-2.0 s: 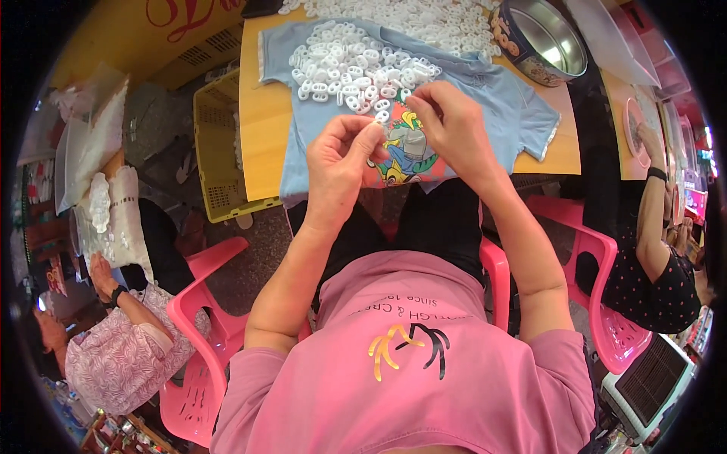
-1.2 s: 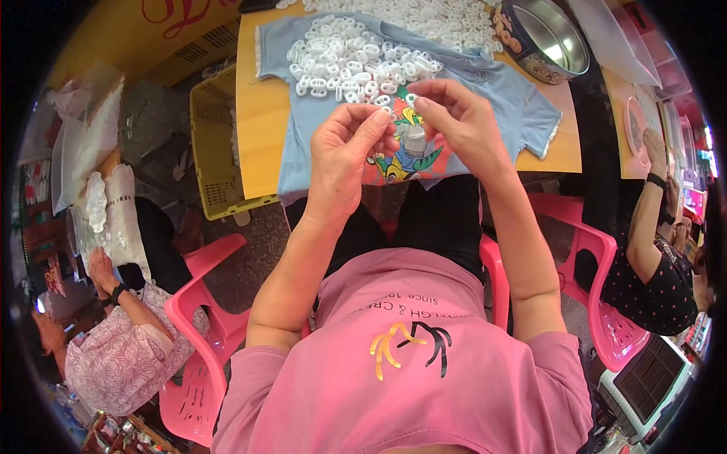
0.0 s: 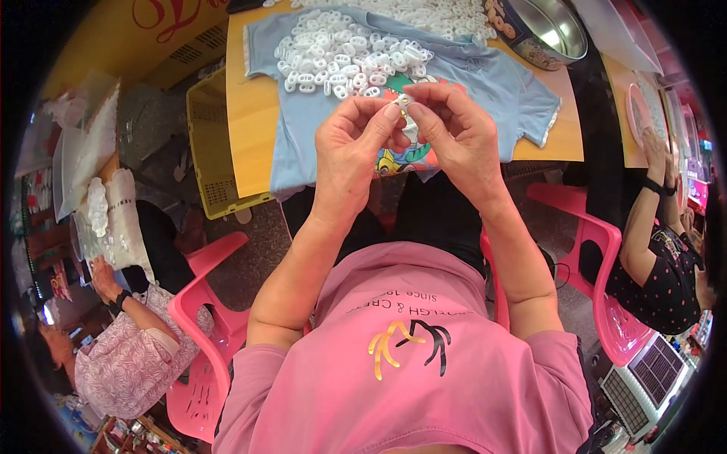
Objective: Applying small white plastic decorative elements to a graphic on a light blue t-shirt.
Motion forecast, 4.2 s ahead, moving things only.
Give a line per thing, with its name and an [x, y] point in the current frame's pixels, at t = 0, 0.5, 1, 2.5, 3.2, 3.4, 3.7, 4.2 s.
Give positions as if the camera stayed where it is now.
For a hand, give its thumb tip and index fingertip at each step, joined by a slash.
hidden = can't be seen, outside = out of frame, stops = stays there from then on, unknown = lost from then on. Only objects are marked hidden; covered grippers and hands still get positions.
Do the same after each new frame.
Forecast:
white oval plastic shell: [406, 101] [407, 102] [393, 130] hidden hidden hidden hidden hidden
white oval plastic shell: hidden hidden hidden hidden [414, 105] [399, 106] stops
left hand: [394, 108]/[396, 110] [398, 110]/[400, 108] [394, 133]/[420, 121] [355, 126]/[347, 99] [407, 112]/[406, 101] [384, 107]/[383, 100] [375, 112]/[375, 104] [396, 107]/[398, 97]
right hand: [414, 111]/[410, 92] [418, 110]/[411, 93] [411, 132]/[404, 88] [418, 69]/[432, 66] [423, 104]/[415, 99] [412, 102]/[411, 93] [415, 74]/[427, 69] [427, 96]/[431, 95]

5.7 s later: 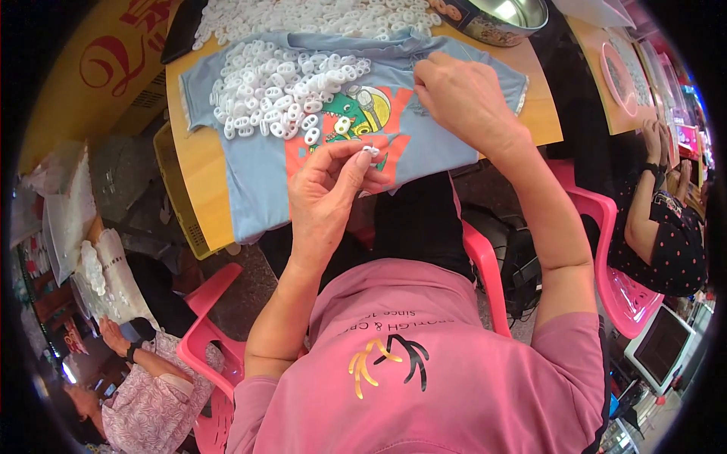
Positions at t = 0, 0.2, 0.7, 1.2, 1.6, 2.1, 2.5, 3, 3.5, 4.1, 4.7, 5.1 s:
small white plastic insert: [370, 151] [363, 144] [367, 145] [372, 155] [372, 156] [368, 155] [358, 142] [359, 155] [352, 147] [368, 166] [364, 175] [343, 163]
left hand: [364, 155]/[369, 146] [356, 145]/[362, 141] [362, 149]/[367, 143] [369, 163]/[371, 154] [369, 162]/[373, 155] [374, 162]/[373, 156] [358, 148]/[360, 147] [358, 161]/[360, 161] [349, 155]/[351, 155] [366, 172]/[368, 171] [359, 180]/[362, 183] [343, 166]/[346, 168]
right hand: [424, 82]/[430, 77] [431, 79]/[438, 75] [396, 121]/[384, 111] [389, 137]/[378, 141] [388, 138]/[379, 144] [379, 145]/[376, 144] [375, 136]/[369, 135] [376, 153]/[383, 142] [366, 144]/[373, 138] [378, 166]/[385, 165] [372, 178]/[380, 172] [352, 163]/[364, 163]

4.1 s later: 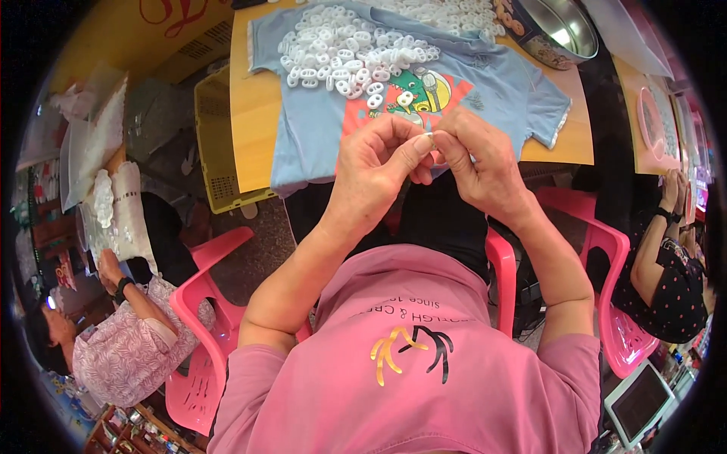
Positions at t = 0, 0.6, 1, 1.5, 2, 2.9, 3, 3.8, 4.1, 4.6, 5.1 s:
small white plastic insert: [429, 135] [424, 143] [402, 130] [323, 122] [387, 112] [395, 106] [396, 105] [403, 111] [404, 109] hidden hidden
white oval plastic shell: hidden hidden hidden hidden [403, 95] [418, 100] [417, 100] [411, 106] [411, 105] [417, 120] [430, 123]
left hand: [428, 139]/[427, 141] [420, 145]/[419, 151] [403, 132]/[404, 136] [320, 125]/[323, 127] [384, 117]/[388, 111] [393, 111]/[392, 113] [393, 111]/[392, 113] [402, 118]/[398, 124] [399, 116]/[396, 118] [415, 123]/[433, 113] [435, 130]/[452, 126]
right hand: [438, 138]/[443, 139] [429, 148]/[438, 145] [410, 133]/[421, 136] [375, 104]/[378, 92] [417, 86]/[405, 82] [426, 109]/[421, 94] [426, 110]/[421, 94] [423, 116]/[420, 102] [422, 116]/[420, 104] [430, 129]/[424, 86] [438, 126]/[440, 81]

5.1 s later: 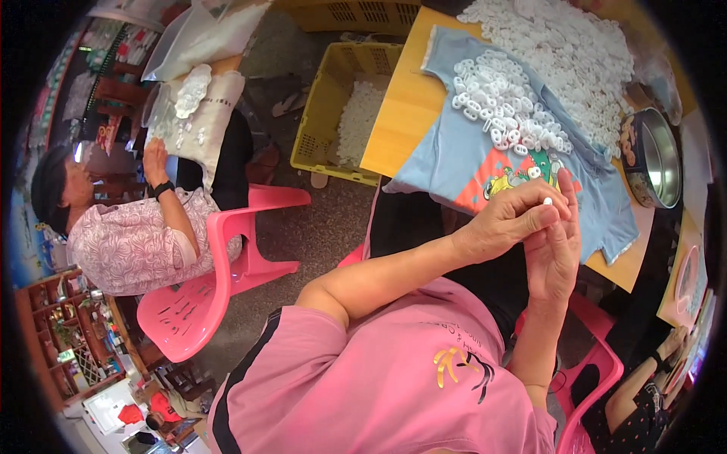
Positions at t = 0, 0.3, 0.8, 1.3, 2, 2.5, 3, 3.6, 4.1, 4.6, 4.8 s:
white oval plastic shell: [534, 173] [534, 173] [539, 169] [545, 166] [520, 148] stops
white oval plastic shell: [548, 202] [404, 72] hidden hidden hidden hidden hidden hidden hidden hidden hidden
small white plastic insert: hidden hidden hidden hidden hidden hidden [543, 169] [541, 206] [540, 208] [525, 187] [523, 187]
left hand: [553, 212]/[563, 214] [424, 81]/[424, 63] [433, 108]/[428, 79] [518, 174]/[523, 161] [488, 160]/[493, 153] [503, 163]/[508, 157] [536, 177]/[536, 167] [532, 208]/[542, 199] [528, 209]/[536, 201] [520, 189]/[519, 181] [520, 189]/[519, 182]
right hand: [554, 208]/[563, 171] [558, 201]/[564, 172] [533, 176]/[535, 167] [550, 170]/[542, 159] [530, 161]/[535, 154] [540, 154]/[543, 153] [545, 179]/[538, 179] [548, 209]/[540, 207] [567, 212]/[559, 213] [590, 196]/[595, 196] [591, 197]/[594, 197]

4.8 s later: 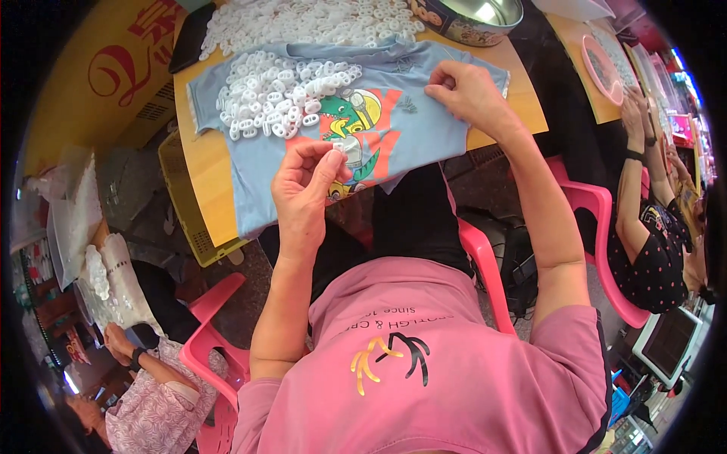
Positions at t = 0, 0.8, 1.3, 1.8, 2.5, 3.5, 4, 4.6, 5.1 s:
small white plastic insert: [338, 148] [341, 135] [357, 129] [354, 130] [351, 130] [340, 157] [339, 168] [330, 167] [267, 164]
left hand: [335, 154]/[332, 147] [338, 139]/[341, 131] [353, 135]/[353, 132] [358, 139]/[352, 136] [349, 134]/[351, 134] [338, 163]/[339, 161] [339, 172]/[340, 172] [328, 170]/[331, 166] [265, 168]/[265, 166]
right hand: [431, 87]/[437, 84] [425, 89]/[414, 81] [375, 118]/[368, 123] [371, 121]/[367, 126] [376, 117]/[375, 112] [353, 154]/[363, 145] [349, 166]/[366, 162] [337, 165]/[352, 166] [316, 117]/[319, 113]

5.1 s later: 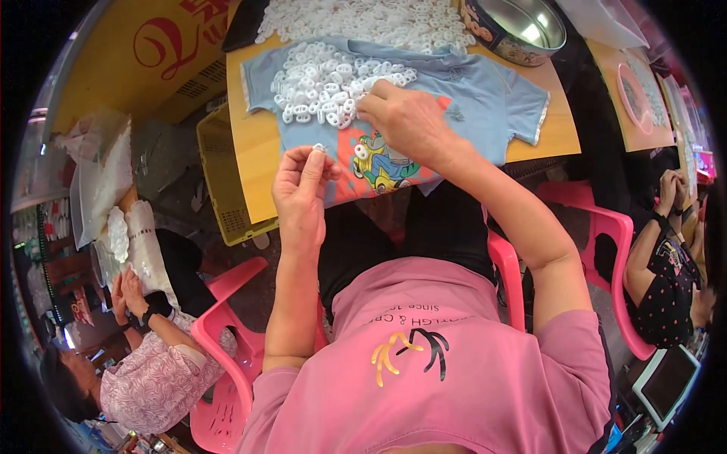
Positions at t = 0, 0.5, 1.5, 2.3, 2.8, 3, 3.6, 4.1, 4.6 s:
white oval plastic shell: hidden hidden [392, 110] [391, 113] [386, 115] [384, 117] [374, 142] [338, 188] hidden
small white plastic insert: [318, 149] [344, 126] [375, 120] [375, 120] [376, 121] [378, 123] hidden hidden hidden
left hand: [316, 153]/[316, 151] [342, 132]/[343, 130] [374, 125]/[374, 124] [374, 126]/[372, 127] [376, 127]/[375, 129] [377, 128]/[379, 129] [360, 143]/[375, 131] [340, 193]/[364, 178] [209, 163]/[193, 157]
right hand: [369, 112]/[372, 108] [377, 117]/[375, 103] [401, 120]/[393, 103] [403, 120]/[396, 105] [398, 123]/[391, 109] [396, 124]/[391, 110] [389, 140]/[382, 107] [354, 188]/[353, 133] [386, 142]/[383, 130]

